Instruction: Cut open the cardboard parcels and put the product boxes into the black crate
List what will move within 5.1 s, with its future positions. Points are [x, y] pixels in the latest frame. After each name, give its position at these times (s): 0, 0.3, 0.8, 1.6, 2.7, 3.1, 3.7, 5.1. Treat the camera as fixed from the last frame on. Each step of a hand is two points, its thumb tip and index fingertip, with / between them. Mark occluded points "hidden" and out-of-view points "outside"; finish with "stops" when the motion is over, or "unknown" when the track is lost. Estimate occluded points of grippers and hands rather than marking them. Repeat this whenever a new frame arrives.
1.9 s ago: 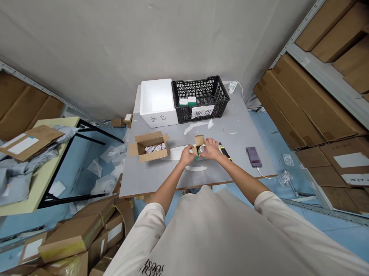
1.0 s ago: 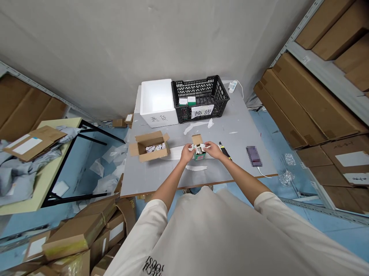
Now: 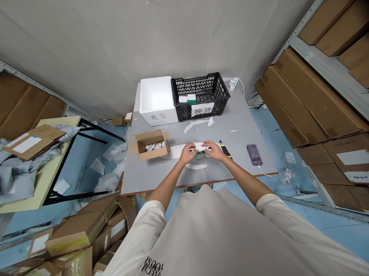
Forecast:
green and white product box: [199, 150] [200, 150] [197, 150] [206, 89] [200, 96] stops
left hand: [197, 150]/[196, 147] [197, 153]/[197, 149] [195, 155]/[196, 150] [196, 130]/[197, 125] [194, 126]/[196, 123] [192, 128]/[195, 125] [186, 133]/[189, 129] [146, 156]/[144, 148]
right hand: [205, 151]/[201, 147] [205, 153]/[202, 150] [203, 156]/[200, 151] [211, 97]/[213, 86] [200, 102]/[199, 98] [201, 105]/[200, 101] [192, 119]/[189, 118] [165, 151]/[164, 146]

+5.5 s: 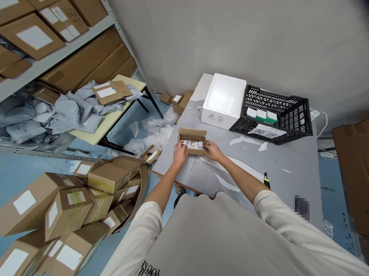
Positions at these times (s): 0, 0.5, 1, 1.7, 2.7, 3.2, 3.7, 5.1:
open cardboard box with crumpled paper: [192, 143] [164, 142] [142, 138] [161, 140] [161, 140] [161, 140] [161, 140] hidden
taped cardboard parcel with white label: [68, 211] [68, 211] [68, 211] [68, 211] [68, 211] [68, 210] [75, 205] [161, 156]
left hand: [187, 151]/[188, 148] [158, 152]/[159, 150] [133, 150]/[135, 144] [133, 163]/[135, 156] [98, 221]/[95, 213] [51, 248]/[40, 240] [57, 241]/[48, 235] [153, 189]/[149, 177]
right hand: [205, 153]/[203, 147] [179, 151]/[177, 145] [155, 145]/[153, 138] [153, 154]/[150, 151] [111, 201]/[106, 201] [64, 226]/[56, 221] [59, 228]/[52, 219] [166, 183]/[165, 169]

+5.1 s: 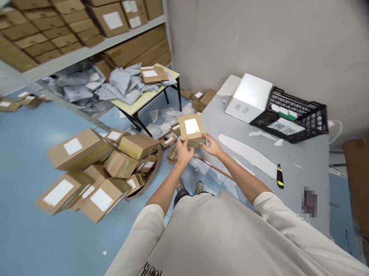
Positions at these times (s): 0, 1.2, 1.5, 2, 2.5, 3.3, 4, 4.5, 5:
taped cardboard parcel with white label: [192, 130] [231, 143] [230, 143] [233, 145] [237, 148] [253, 149] [250, 153] [255, 149] [246, 154]
left hand: [190, 148]/[188, 138] [231, 150]/[234, 146] [234, 145]/[235, 141] [234, 133]/[235, 130] [231, 133]/[231, 130] [252, 142]/[248, 137] [249, 146]/[245, 138] [257, 140]/[250, 132] [244, 148]/[239, 141]
right hand: [202, 144]/[202, 134] [241, 158]/[241, 152] [239, 159]/[239, 153] [247, 155]/[252, 150] [257, 149]/[259, 145] [279, 154]/[278, 156] [272, 157]/[276, 153] [280, 153]/[283, 152] [268, 160]/[269, 163]

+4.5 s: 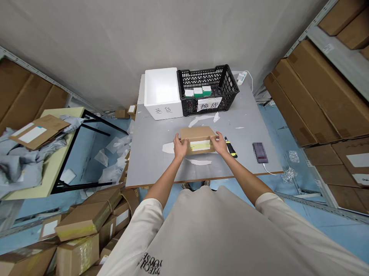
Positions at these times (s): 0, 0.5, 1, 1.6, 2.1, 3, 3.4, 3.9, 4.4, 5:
taped cardboard parcel with white label: [198, 140] [196, 147] [196, 147] [198, 144] [198, 148] [181, 148] [193, 142] [200, 142] [182, 145] [193, 145]
left hand: [185, 140]/[177, 134] [184, 150]/[178, 145] [185, 150]/[179, 140] [184, 140]/[180, 141] [185, 149]/[181, 147] [185, 150]/[182, 144] [184, 147]/[184, 140] [200, 149]/[204, 143] [175, 148]/[171, 141] [182, 151]/[180, 145]
right hand: [212, 137]/[216, 132] [209, 147]/[214, 146] [209, 147]/[211, 137] [213, 138]/[216, 139] [212, 147]/[214, 147] [190, 146]/[196, 143] [202, 142]/[202, 138] [213, 142]/[215, 137] [197, 146]/[197, 144] [209, 148]/[207, 144]

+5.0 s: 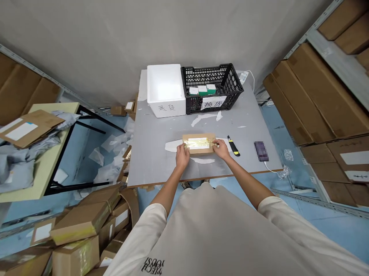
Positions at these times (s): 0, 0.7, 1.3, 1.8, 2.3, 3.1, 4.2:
black and yellow utility knife: [234, 146] [233, 143] [237, 139] [207, 138] [196, 142] [195, 141] [211, 142]
left hand: [188, 149]/[186, 144] [198, 153]/[198, 147] [197, 154]/[198, 147] [192, 156]/[193, 148] stops
right hand: [215, 146]/[213, 143] [233, 148]/[236, 146] [237, 142]/[237, 140] [209, 140]/[207, 138] [198, 144]/[197, 143] [197, 143]/[197, 143] [214, 143]/[214, 143]

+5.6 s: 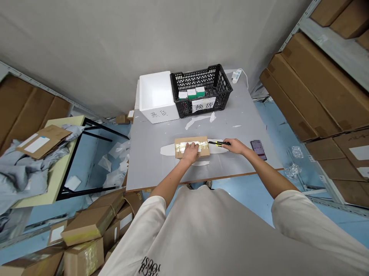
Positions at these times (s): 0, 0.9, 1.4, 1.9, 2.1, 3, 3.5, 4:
black and yellow utility knife: [221, 143] [220, 149] [220, 150] [217, 149] [217, 148] [213, 138] [196, 137] [203, 143]
left hand: [198, 156]/[198, 147] [198, 156]/[199, 146] [198, 155]/[199, 146] [195, 146]/[196, 138] [195, 145]/[196, 137] [197, 150]/[195, 140] [187, 155]/[185, 147] [187, 144]/[189, 137]
right hand: [223, 146]/[223, 146] [218, 150]/[222, 153] [219, 151]/[223, 154] [219, 151]/[217, 147] [219, 152]/[216, 146] [215, 142]/[215, 138] [198, 141]/[198, 139] [203, 145]/[205, 144]

